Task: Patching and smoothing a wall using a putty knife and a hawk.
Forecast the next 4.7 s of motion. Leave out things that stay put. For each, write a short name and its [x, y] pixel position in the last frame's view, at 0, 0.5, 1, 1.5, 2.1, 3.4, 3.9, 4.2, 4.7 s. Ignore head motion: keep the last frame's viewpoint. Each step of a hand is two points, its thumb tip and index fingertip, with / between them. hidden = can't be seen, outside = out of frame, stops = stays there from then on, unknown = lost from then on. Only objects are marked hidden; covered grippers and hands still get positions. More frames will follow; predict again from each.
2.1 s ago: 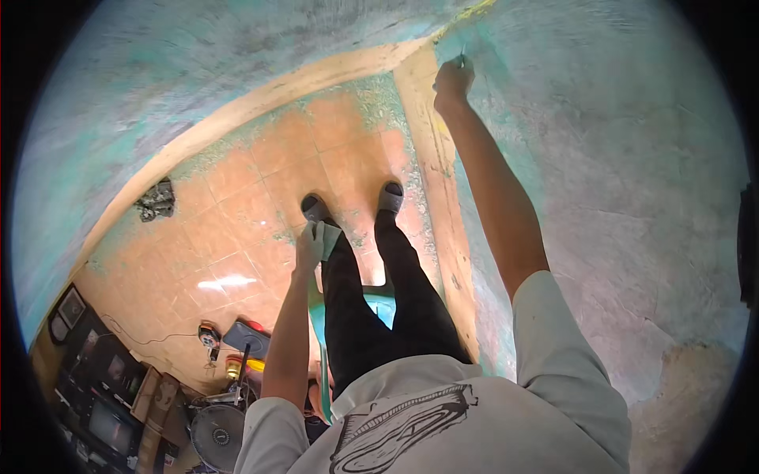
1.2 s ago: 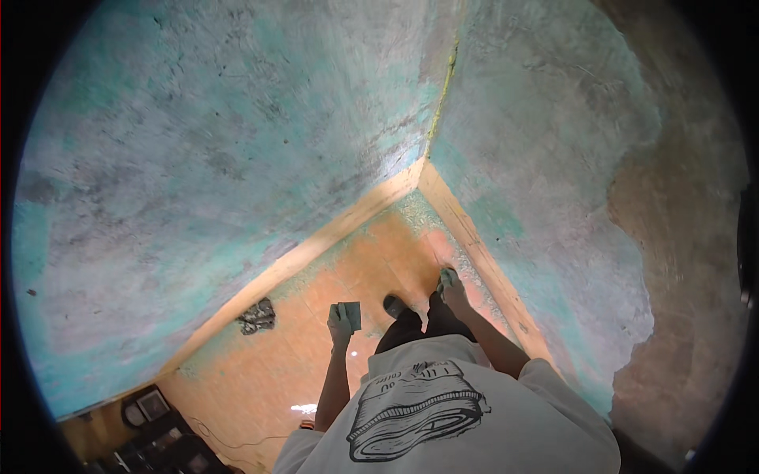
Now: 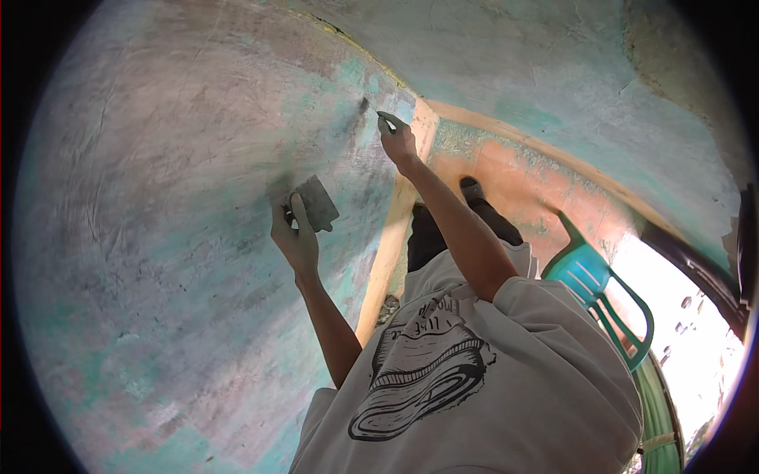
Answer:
green-handled putty knife: [383, 116] [386, 107] [387, 109] [390, 104] [393, 103] [394, 101] [384, 106] [385, 97] [371, 88]
right hand: [380, 121]/[381, 113] [387, 113]/[387, 105] [387, 116]/[387, 108] [390, 111]/[389, 104] [391, 109]/[391, 103] [393, 106]/[391, 101] [384, 115]/[384, 107] [383, 107]/[384, 98] [370, 99]/[371, 87]

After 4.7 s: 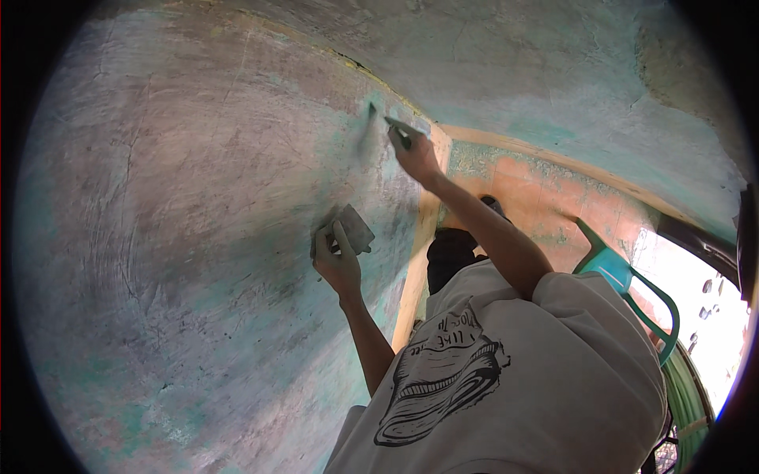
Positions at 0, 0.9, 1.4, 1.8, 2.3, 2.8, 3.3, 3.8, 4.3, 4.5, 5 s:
green-handled putty knife: [391, 123] [445, 200] [392, 115] [390, 121] [389, 127] [365, 131] [354, 192] [344, 200] [331, 209] [335, 199] [324, 199]
gray square of sandpaper: [351, 230] [352, 289] [352, 229] [354, 230] [357, 230] [362, 250] [356, 276] [355, 292] stops
left hand: [337, 223]/[338, 226] [337, 223]/[338, 225] [338, 221]/[339, 224] [339, 222]/[340, 226] [342, 225]/[343, 229] [347, 246]/[346, 245] [341, 275]/[342, 271] [340, 293]/[344, 291] stops
right hand: [392, 134]/[391, 122] [383, 135]/[381, 124] [390, 121]/[389, 111] [389, 131]/[389, 116] [388, 136]/[389, 127] [363, 148]/[362, 119] [367, 218]/[352, 188] [355, 223]/[334, 187] [341, 241]/[322, 199] [347, 230]/[328, 191] [346, 224]/[319, 186]

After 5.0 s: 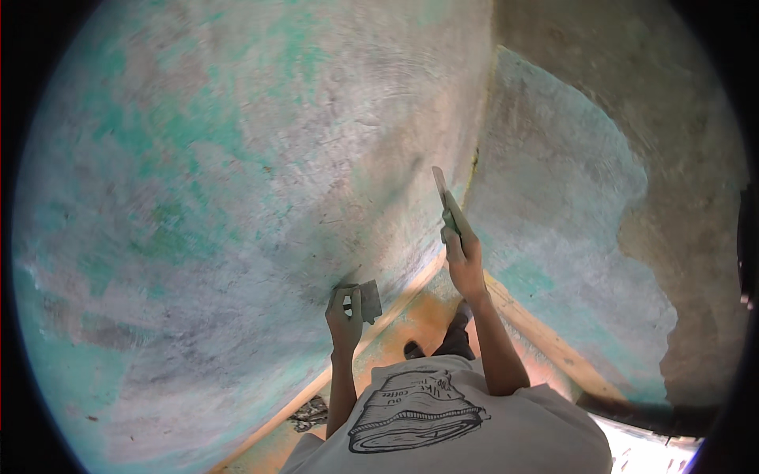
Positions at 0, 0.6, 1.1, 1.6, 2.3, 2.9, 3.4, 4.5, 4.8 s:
green-handled putty knife: [446, 206] [386, 167] [382, 155] [378, 156] [377, 150] [371, 163] [370, 154] stops
gray square of sandpaper: [366, 301] [356, 295] stops
left hand: [355, 291]/[355, 291] [345, 287]/[345, 287] [337, 285]/[337, 286] stops
right hand: [447, 229]/[448, 198] [398, 204]/[386, 166] [390, 185]/[377, 152] [389, 191]/[373, 156] [388, 184]/[371, 147] [376, 200]/[364, 176] [374, 191]/[362, 162] [371, 194]/[354, 152] [376, 200]/[360, 154]

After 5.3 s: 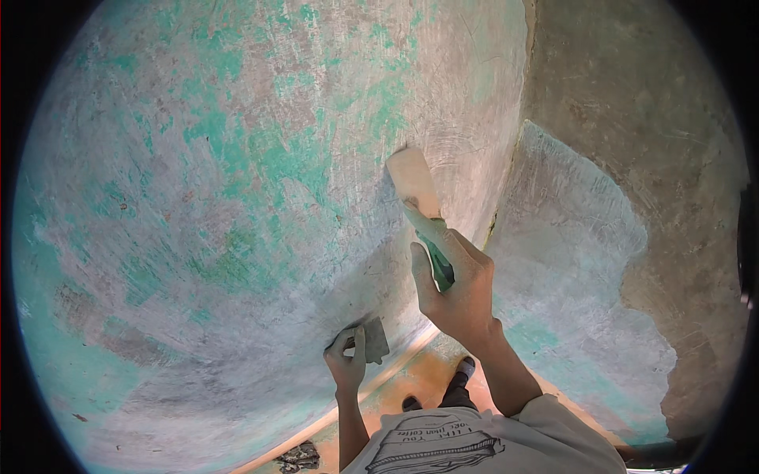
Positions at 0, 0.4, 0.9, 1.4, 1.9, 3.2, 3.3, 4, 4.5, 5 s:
green-handled putty knife: [426, 216] [424, 209] [423, 220] [428, 211] [423, 221] [396, 354] [398, 354] [429, 389] [393, 402] [364, 398]
gray square of sandpaper: [374, 340] [374, 341] [374, 341] [374, 341] [375, 340] [436, 352] [439, 351] [457, 365] [466, 318] [456, 256]
left hand: [359, 330]/[360, 330] [360, 331]/[361, 330] [359, 332]/[360, 331] [360, 331]/[360, 329] [360, 331]/[360, 330] [413, 346]/[420, 347] [416, 347]/[422, 347] [443, 392]/[423, 384] [394, 407]/[378, 390] [362, 405]/[340, 380]
right hand: [421, 254]/[414, 211] [421, 251]/[414, 206] [420, 261]/[411, 217] [430, 246]/[420, 214] [423, 253]/[415, 222] [450, 340]/[439, 340] [452, 342]/[442, 343] [468, 361]/[471, 365] [473, 320]/[477, 323] [465, 261]/[471, 270]

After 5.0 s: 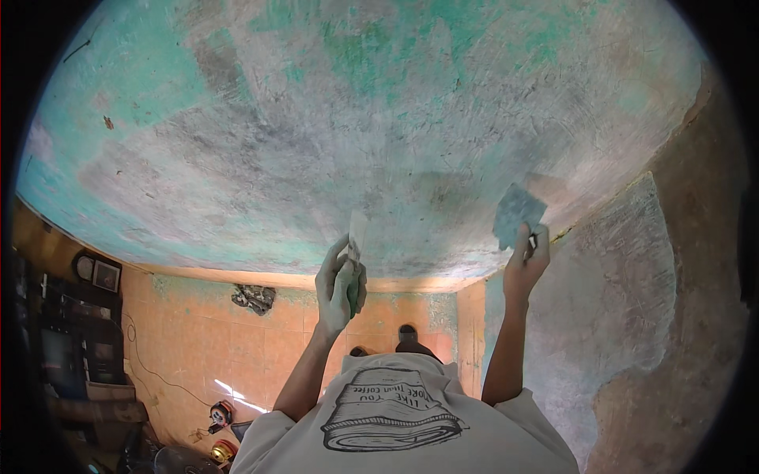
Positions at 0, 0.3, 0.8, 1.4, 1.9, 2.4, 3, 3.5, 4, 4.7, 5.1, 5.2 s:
green-handled putty knife: [353, 260] [388, 203] [395, 181] [407, 179] [403, 180] [406, 178] [406, 181] [404, 171] [407, 179] [403, 175] [400, 168] [402, 169]
gray square of sandpaper: [518, 216] [540, 170] [540, 149] [529, 155] [527, 156] [524, 163] [523, 162] [526, 160] [522, 162] stops
left hand: [347, 262]/[348, 230] [390, 217]/[369, 181] [401, 195]/[373, 162] [410, 190]/[389, 156] [408, 195]/[389, 160] [409, 190]/[389, 156] [408, 192]/[392, 158] [409, 186]/[391, 152] [413, 192]/[398, 158] [406, 189]/[394, 153] stops
right hand: [521, 226]/[520, 238] [541, 184]/[535, 186] [540, 162]/[533, 171] [531, 164]/[529, 168] [527, 167]/[524, 171] [525, 173]/[522, 180] stops

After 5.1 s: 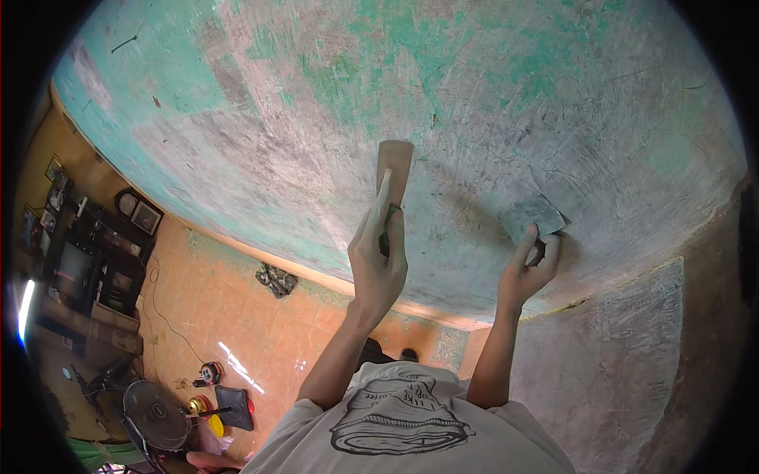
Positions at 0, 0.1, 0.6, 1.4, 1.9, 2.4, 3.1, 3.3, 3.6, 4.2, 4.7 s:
green-handled putty knife: [390, 199] [391, 200] [392, 207] [391, 212] [393, 212] [400, 213] [401, 217] [402, 214] [403, 215] [407, 160] [405, 167]
gray square of sandpaper: [533, 219] [533, 220] [531, 220] [532, 220] [532, 220] [535, 222] [533, 222] [535, 222] [536, 222] [496, 288] [488, 280]
left hand: [391, 217]/[386, 179] [391, 217]/[387, 178] [396, 224]/[389, 184] [393, 225]/[392, 190] [395, 224]/[394, 189] [401, 229]/[399, 194] [405, 230]/[403, 195] [410, 232]/[407, 196] [411, 231]/[409, 196] [408, 228]/[405, 192] [405, 229]/[403, 195]

